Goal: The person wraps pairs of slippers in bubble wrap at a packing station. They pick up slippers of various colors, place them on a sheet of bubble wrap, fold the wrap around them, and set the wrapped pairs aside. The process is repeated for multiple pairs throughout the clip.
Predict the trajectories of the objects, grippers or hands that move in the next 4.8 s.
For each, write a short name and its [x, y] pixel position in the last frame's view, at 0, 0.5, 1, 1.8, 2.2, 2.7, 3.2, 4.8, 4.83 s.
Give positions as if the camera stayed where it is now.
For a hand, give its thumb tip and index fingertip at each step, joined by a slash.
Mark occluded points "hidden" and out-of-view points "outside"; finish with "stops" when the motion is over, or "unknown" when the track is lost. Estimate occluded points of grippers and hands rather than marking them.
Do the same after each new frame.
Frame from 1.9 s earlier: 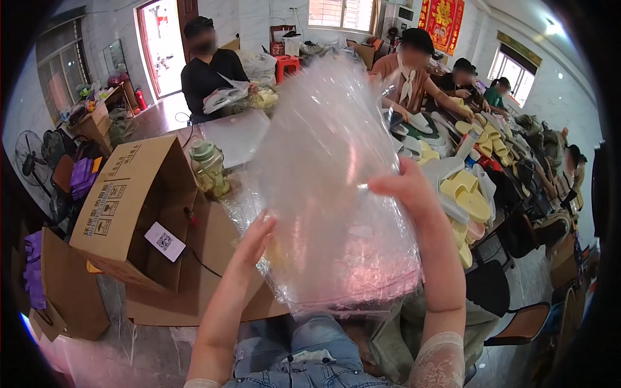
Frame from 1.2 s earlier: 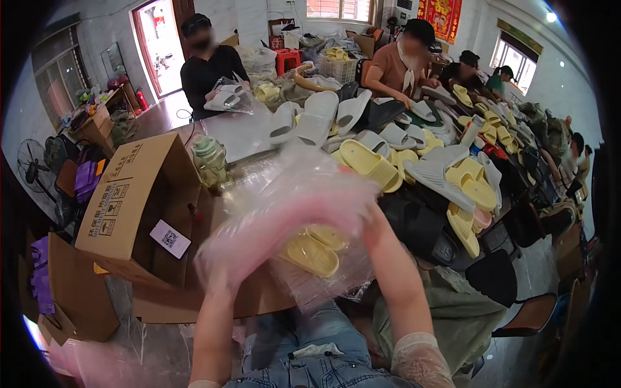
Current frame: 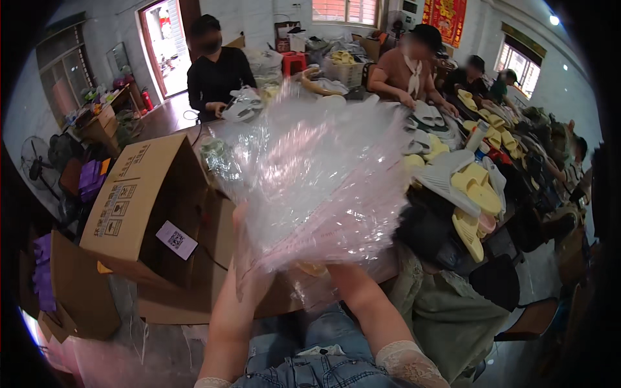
stack of clear plastic bags: [315, 179] [315, 202] [321, 166] [309, 227] [302, 237] [308, 229] [312, 235] [310, 229] [311, 229]
bagged pair of yellow slippers: [312, 264] [297, 266] [345, 285] [431, 322] hidden hidden hidden hidden hidden
left hand: [251, 205]/[260, 202] [262, 202]/[271, 198] [261, 198]/[273, 194] [268, 239]/[266, 230] [259, 258]/[252, 243] [272, 224]/[259, 216] [266, 231]/[254, 222] [265, 232]/[257, 227] [265, 232]/[257, 226]
right hand: [312, 228]/[315, 221] [307, 237]/[312, 229] [355, 268]/[360, 258] [436, 316]/[440, 314] [373, 239]/[379, 226] [346, 206]/[354, 199] [358, 329]/[362, 329] [378, 320]/[373, 322] [378, 309]/[373, 309]

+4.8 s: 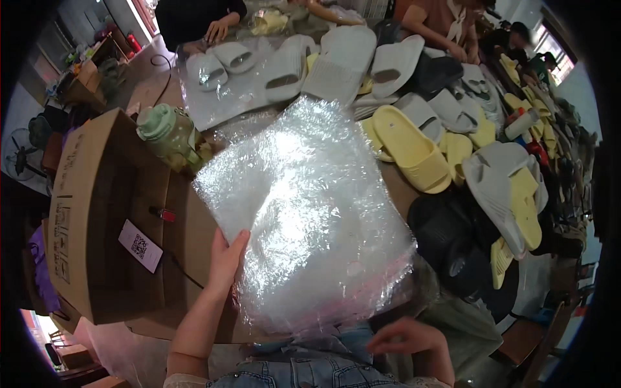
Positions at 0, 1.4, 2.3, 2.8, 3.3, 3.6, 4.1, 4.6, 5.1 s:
stack of clear plastic bags: [310, 221] [295, 221] [295, 221] [295, 221] [310, 223] [293, 224] [292, 214] stops
pair of grey slippers: [495, 189] [495, 189] [495, 189] [495, 189] [495, 189] [495, 189] [495, 189] [483, 183] [363, 243]
left hand: [244, 233]/[236, 218] [222, 328]/[222, 325] [222, 337]/[223, 332] [216, 362]/[221, 359] [261, 218]/[225, 192] [240, 229]/[213, 206] [310, 276]/[300, 237] [315, 272]/[304, 235] [319, 268]/[304, 232]
right hand: [379, 348]/[373, 344] [329, 219]/[371, 178] [330, 221]/[372, 180] [340, 212]/[384, 175] [357, 223]/[383, 205] [340, 210]/[359, 190] [513, 217]/[523, 206] [493, 175]/[497, 166] [359, 233]/[373, 217]

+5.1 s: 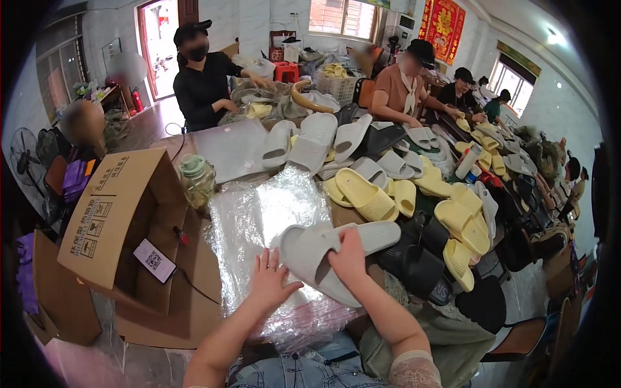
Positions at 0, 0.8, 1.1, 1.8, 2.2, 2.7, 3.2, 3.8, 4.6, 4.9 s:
pair of grey slippers: [332, 254] [330, 272] [333, 273] [349, 276] [365, 290] [343, 311] [340, 312] [338, 318] [343, 304] [337, 300]
clear plastic bag: hidden hidden hidden hidden hidden [283, 257] [284, 257] [284, 258] [284, 263] [295, 263]
left hand: [302, 285]/[289, 261] [289, 278]/[292, 256] [287, 278]/[293, 257] [295, 291]/[287, 259] [291, 288]/[290, 269] [300, 271]/[298, 260] [292, 275]/[291, 267] [288, 280]/[287, 276] [306, 291]/[307, 284] [306, 298]/[310, 289]
right hand: [329, 250]/[337, 237] [329, 262]/[339, 251] [332, 253]/[332, 251] [350, 274]/[351, 261] [369, 293]/[375, 278] [340, 316]/[340, 303] [344, 323]/[344, 315] [339, 332]/[337, 321] [345, 305]/[344, 299] [338, 294]/[340, 285]

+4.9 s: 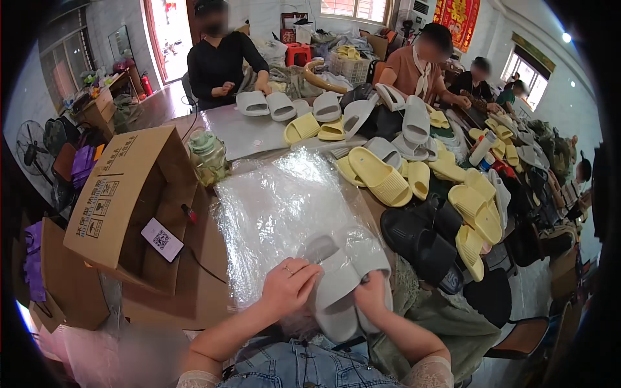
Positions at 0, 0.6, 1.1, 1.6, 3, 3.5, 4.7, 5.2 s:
pair of grey slippers: [347, 281] [315, 278] [322, 239] [428, 316] hidden hidden hidden hidden
clear plastic bag: [306, 241] [305, 244] [323, 252] [422, 323] hidden hidden hidden hidden
pair of yellow slippers: [476, 206] [476, 206] [476, 206] [476, 206] [476, 206] [476, 206] [473, 211] [356, 208]
pair of black slippers: [427, 242] [427, 242] [427, 242] [427, 242] [420, 222] [420, 238] stops
left hand: [316, 278]/[320, 268] [330, 294]/[335, 291] [325, 340]/[330, 339] [307, 262]/[304, 237] stops
right hand: [348, 276]/[351, 266] [323, 283]/[331, 283] [324, 247]/[334, 244] [437, 320]/[438, 319] [412, 204]/[412, 208] [448, 257]/[458, 245] [480, 201]/[486, 187] [356, 199]/[346, 181]

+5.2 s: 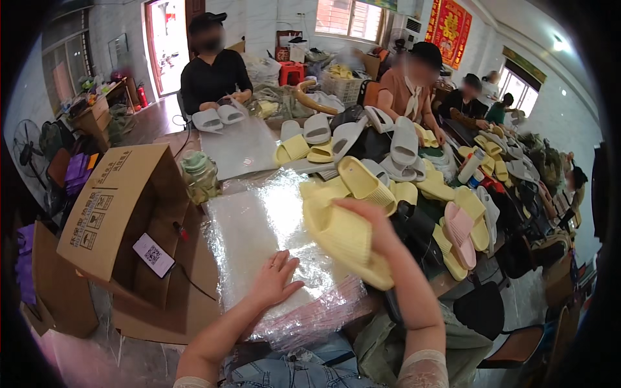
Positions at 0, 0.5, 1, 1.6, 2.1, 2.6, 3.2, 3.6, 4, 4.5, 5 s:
pair of yellow slippers: [344, 231] [292, 270] [297, 256] [305, 270] [310, 256] [377, 315] [335, 320] [330, 305] [313, 287] [296, 254] [293, 264]
clear plastic bag: hidden hidden hidden hidden hidden [285, 258] [284, 261] [286, 264] [289, 262] [298, 264] [295, 275]
left hand: [300, 283]/[295, 261] [300, 286]/[297, 264] [296, 285]/[297, 264] [302, 286]/[301, 264] [297, 286]/[295, 265] [294, 298]/[295, 283] [286, 276]/[289, 271] [288, 288]/[295, 274] [305, 309]/[320, 293] [317, 340]/[334, 325] [266, 274]/[256, 251]
right hand: [344, 223]/[335, 205] [294, 269]/[300, 266] [289, 253]/[289, 245] [302, 274]/[312, 251] [318, 249]/[323, 252] [392, 299]/[373, 294] [338, 317]/[334, 307] [344, 305]/[348, 302] [317, 289]/[324, 288] [300, 254]/[306, 250] [333, 347]/[328, 336]

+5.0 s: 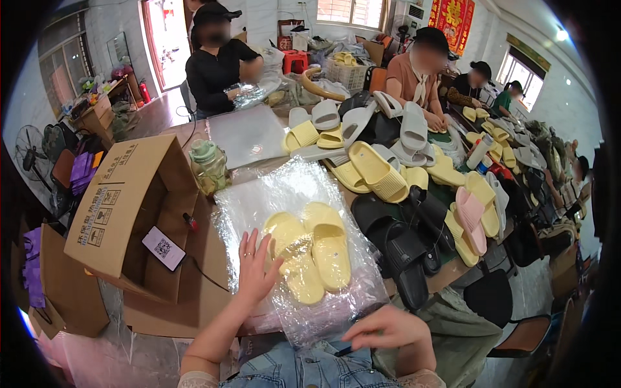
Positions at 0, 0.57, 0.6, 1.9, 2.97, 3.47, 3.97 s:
pair of yellow slippers: [309, 250] [309, 249] [309, 249] [414, 324] hidden hidden hidden
clear plastic bag: [310, 262] [307, 254] [307, 254] [409, 328] hidden hidden hidden
pair of black slippers: [417, 244] [417, 244] [417, 244] [417, 244] [423, 237] [392, 235] [335, 245]
left hand: [282, 261]/[271, 237] [290, 260]/[275, 235] [291, 261]/[273, 235] [280, 263]/[275, 244] [291, 265]/[281, 246] [293, 265]/[281, 245] [300, 262]/[287, 244]
right hand: [351, 335]/[345, 324] [310, 244]/[320, 243] [311, 245]/[321, 244] [423, 319]/[430, 321] [428, 229]/[439, 213] [397, 232]/[403, 218] [322, 241]/[343, 235]

